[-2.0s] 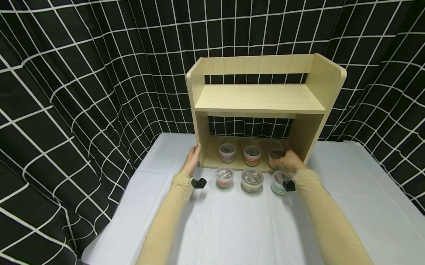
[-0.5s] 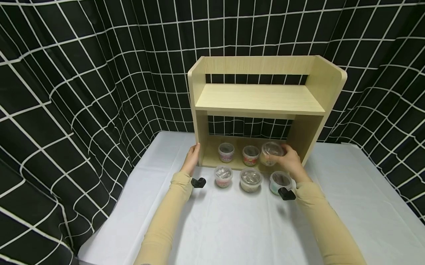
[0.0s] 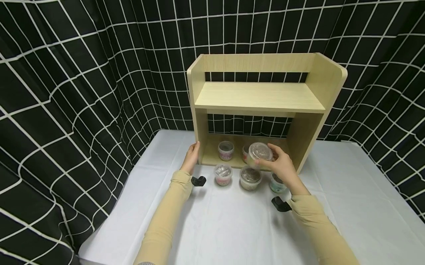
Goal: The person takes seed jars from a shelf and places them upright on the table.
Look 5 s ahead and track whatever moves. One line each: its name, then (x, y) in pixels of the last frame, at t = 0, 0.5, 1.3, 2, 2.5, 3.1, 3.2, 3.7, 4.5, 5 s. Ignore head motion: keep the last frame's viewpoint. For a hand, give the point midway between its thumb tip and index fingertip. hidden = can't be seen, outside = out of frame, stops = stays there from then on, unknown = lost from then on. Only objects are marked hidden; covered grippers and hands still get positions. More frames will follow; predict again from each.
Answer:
wide clear jar of beige seeds: (260, 155) (248, 169) (226, 191) (221, 194) stops
right hand: (267, 152) (254, 166) (231, 188) (225, 192) (225, 193) (225, 193) (225, 192) (234, 174) (256, 146) (257, 147)

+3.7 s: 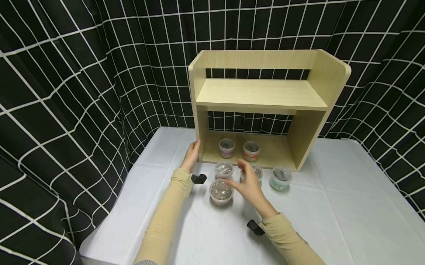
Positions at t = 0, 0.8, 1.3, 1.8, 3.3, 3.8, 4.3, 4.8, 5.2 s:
seed jar with red label: (251, 151) (251, 151) (252, 152) (252, 152) (251, 151) (251, 151) (255, 148) (256, 147) (255, 164)
right hand: (236, 171) (258, 144) (258, 144) (259, 149) (257, 151) (256, 151) (260, 147) (264, 146) (264, 162)

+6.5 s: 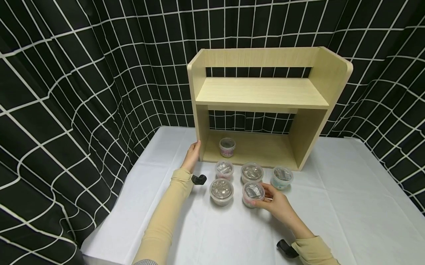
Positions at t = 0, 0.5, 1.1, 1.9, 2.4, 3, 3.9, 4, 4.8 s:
right hand: (260, 192) (259, 194) (258, 187) (247, 151) (239, 146) (237, 143) (233, 148) stops

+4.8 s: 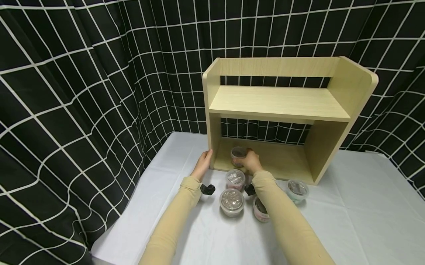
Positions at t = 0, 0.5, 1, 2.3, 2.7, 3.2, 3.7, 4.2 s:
seed jar with purple label: (238, 157) (240, 158) (242, 148) (276, 165) (290, 185) (300, 205) (299, 212) (298, 213)
right hand: (244, 155) (246, 155) (248, 147) (287, 165) (301, 185) (311, 205) (309, 212) (308, 212)

